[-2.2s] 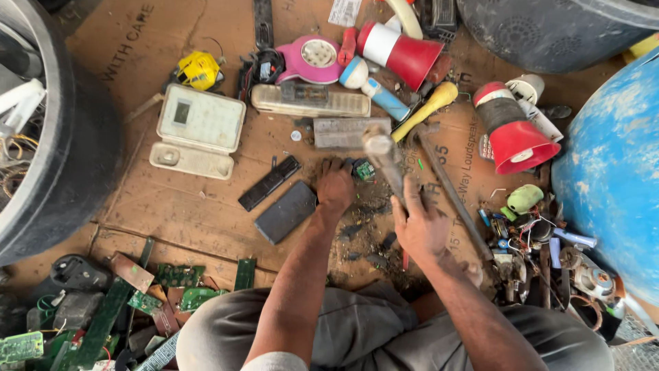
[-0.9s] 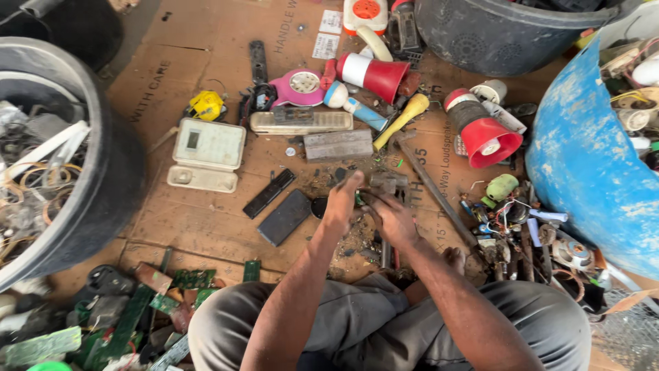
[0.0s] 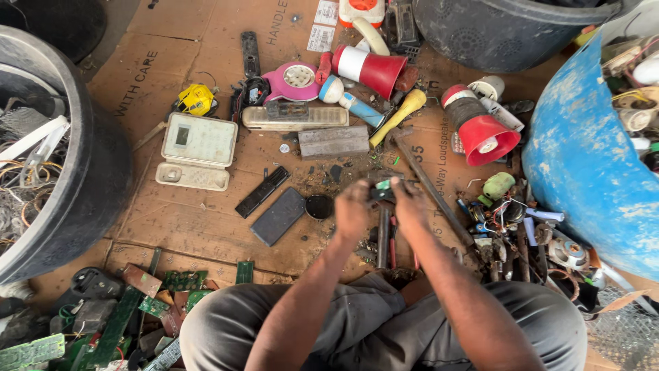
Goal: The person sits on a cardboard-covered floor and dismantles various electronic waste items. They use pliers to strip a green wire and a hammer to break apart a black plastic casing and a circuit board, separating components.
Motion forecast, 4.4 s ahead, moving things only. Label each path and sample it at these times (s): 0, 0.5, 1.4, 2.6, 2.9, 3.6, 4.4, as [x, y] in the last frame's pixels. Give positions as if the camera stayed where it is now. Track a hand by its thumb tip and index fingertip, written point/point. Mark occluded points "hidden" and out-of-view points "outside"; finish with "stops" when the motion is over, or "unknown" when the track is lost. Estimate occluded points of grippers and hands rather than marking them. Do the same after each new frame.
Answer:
small green circuit board: [382, 189] [378, 187] [381, 194] [384, 186] [380, 186] [373, 196] [364, 207]
left hand: [364, 186]/[370, 184] [375, 194]/[374, 186] [379, 201]/[374, 198] [370, 189]/[369, 187] [367, 182]/[373, 190] [357, 184]/[370, 190] [330, 173]/[330, 171]
right hand: [396, 184]/[395, 189] [387, 187]/[385, 187] [387, 187]/[387, 194] [383, 193]/[385, 171] [382, 193]/[381, 174] [379, 205]/[372, 186] [378, 214]/[373, 211]

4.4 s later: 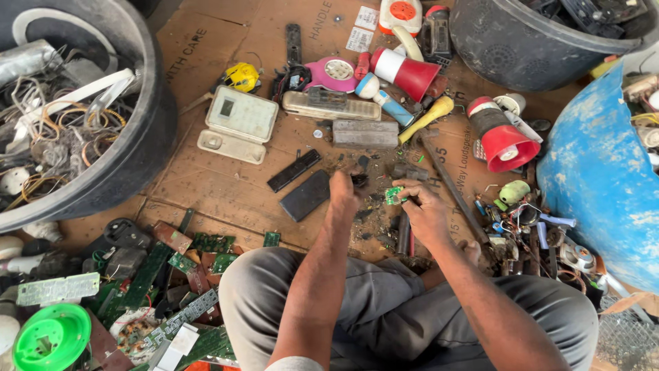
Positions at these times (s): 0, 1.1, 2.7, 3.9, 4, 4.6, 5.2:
long black remote casing: [293, 170] [293, 170] [428, 184] [541, 140] [635, 240] [488, 201] [415, 181]
left hand: [355, 168]/[355, 167] [363, 168]/[367, 162] [360, 181]/[360, 179] [378, 168]/[368, 145] [369, 165]/[355, 149] [376, 177]/[370, 171] [382, 169]/[381, 168]
right hand: [405, 203]/[402, 198] [413, 193]/[401, 195] [422, 216]/[427, 210] [481, 206]/[479, 194] [476, 210]/[475, 201] [422, 208]/[428, 214] [401, 224]/[413, 225]

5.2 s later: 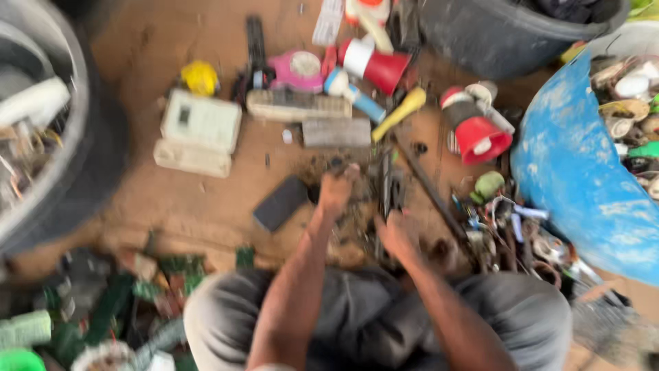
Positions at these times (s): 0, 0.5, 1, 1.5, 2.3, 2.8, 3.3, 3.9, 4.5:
long black remote casing: [386, 188] [388, 204] [396, 204] [375, 217] [370, 238] [370, 238] [370, 238] [333, 227] [300, 217]
narrow keypad circuit board: hidden hidden hidden [353, 191] [377, 185] [391, 181] [358, 200] [264, 245] hidden
left hand: [352, 175]/[352, 174] [384, 193]/[384, 188] [367, 186]/[365, 177] [336, 168]/[356, 171] [363, 178]/[356, 182] [344, 176]/[343, 190] [360, 190]/[355, 192] [304, 181]/[325, 184] [286, 178]/[293, 177]
right hand: [377, 230]/[389, 229] [384, 207]/[391, 203] [410, 198]/[399, 204] [382, 206]/[392, 200] [365, 229]/[370, 213] [404, 207]/[406, 197] [378, 215]/[371, 209] [304, 256]/[296, 247] [322, 219]/[323, 213]

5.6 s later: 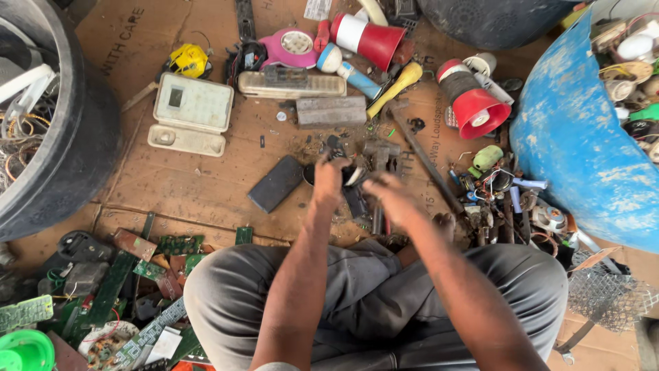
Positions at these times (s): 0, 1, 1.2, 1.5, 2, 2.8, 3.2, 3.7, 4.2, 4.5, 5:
metal hammer: [380, 175] [380, 175] [380, 175] [380, 170] [392, 147] [402, 151] stops
round black plastic cap: [310, 174] [308, 169] [308, 168] [308, 167] [311, 168] hidden hidden [317, 155] [328, 155] [334, 159] [373, 170]
handful of black plastic fragments: hidden hidden hidden [353, 192] [353, 192] [333, 154] [335, 201] [339, 203] [355, 199] [365, 197] [382, 192]
left hand: [345, 158]/[341, 152] [331, 161]/[326, 162] [339, 170]/[329, 172] [335, 170]/[326, 172] [335, 174]/[328, 174] [313, 158]/[309, 162] [301, 152]/[299, 153] [299, 152]/[293, 150] [309, 152]/[302, 149] [316, 154]/[311, 152] [355, 162]/[355, 152]
right hand: [371, 183]/[372, 177] [401, 166]/[405, 155] [374, 198]/[386, 183] [371, 204]/[388, 186] [406, 174]/[415, 163] [334, 168]/[336, 146] [339, 199]/[338, 182] [339, 227]/[335, 190] [343, 212]/[344, 196] [362, 207]/[358, 193] [396, 169]/[380, 167]

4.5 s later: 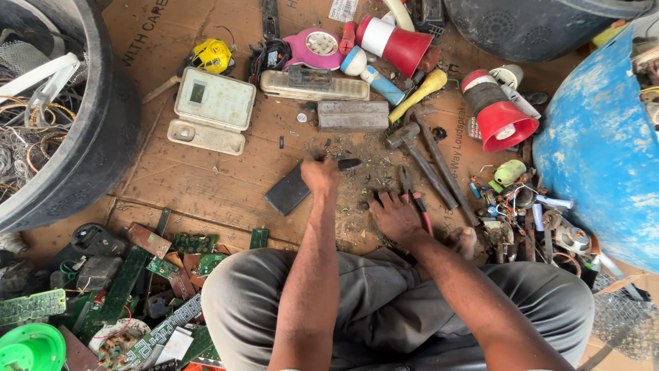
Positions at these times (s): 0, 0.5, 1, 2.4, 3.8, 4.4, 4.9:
round black plastic cap: [348, 164] [388, 177] hidden hidden hidden hidden hidden
flat dark rectangular case: [288, 191] [288, 191] [288, 191] [288, 191] [288, 191] [291, 180] [315, 164]
handful of black plastic fragments: [378, 204] [396, 200] [456, 135] hidden hidden hidden hidden
left hand: [330, 158]/[325, 155] [369, 168]/[370, 158] [354, 186]/[348, 188] [352, 181]/[349, 186] [357, 163]/[356, 162] [296, 159]/[284, 155] [314, 161]/[308, 153]
right hand: [373, 214]/[370, 199] [411, 178]/[394, 174] [469, 113]/[456, 113] [391, 182]/[386, 191] [445, 146]/[445, 142] [475, 108]/[462, 109] [375, 211]/[376, 201]

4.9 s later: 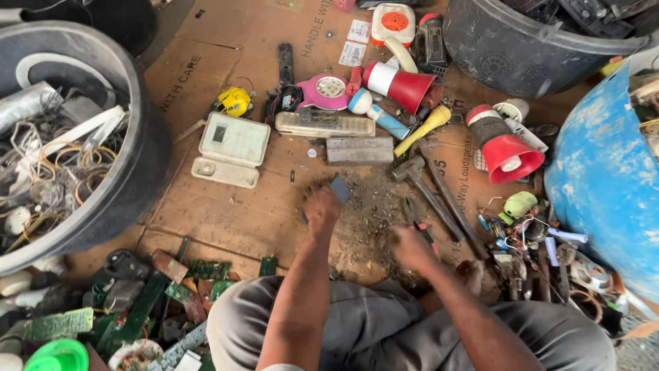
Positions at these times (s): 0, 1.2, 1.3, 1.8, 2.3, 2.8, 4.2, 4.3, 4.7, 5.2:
metal hammer: [424, 192] [424, 192] [424, 192] [424, 192] [424, 192] [424, 192] [426, 180] [413, 192] [440, 180] [393, 202]
small dark grey plastic device: [319, 118] [383, 199] [380, 205] [468, 142] [448, 149] [382, 199] [369, 193] [369, 193] [371, 188] [363, 198]
left hand: [329, 193]/[324, 186] [376, 213]/[375, 202] [373, 220]/[370, 201] [366, 191]/[352, 169] [367, 189]/[361, 176] [386, 192]/[381, 190] [371, 212]/[358, 207] [369, 213]/[358, 207] [362, 207]/[360, 207] [368, 212]/[358, 207]
right hand: [386, 242]/[389, 231] [383, 219]/[386, 206] [400, 213]/[407, 200] [448, 185]/[461, 179] [426, 170]/[442, 169] [383, 220]/[401, 215] [413, 210]/[422, 213] [404, 214]/[415, 219] [420, 209]/[430, 208] [397, 225]/[413, 228]

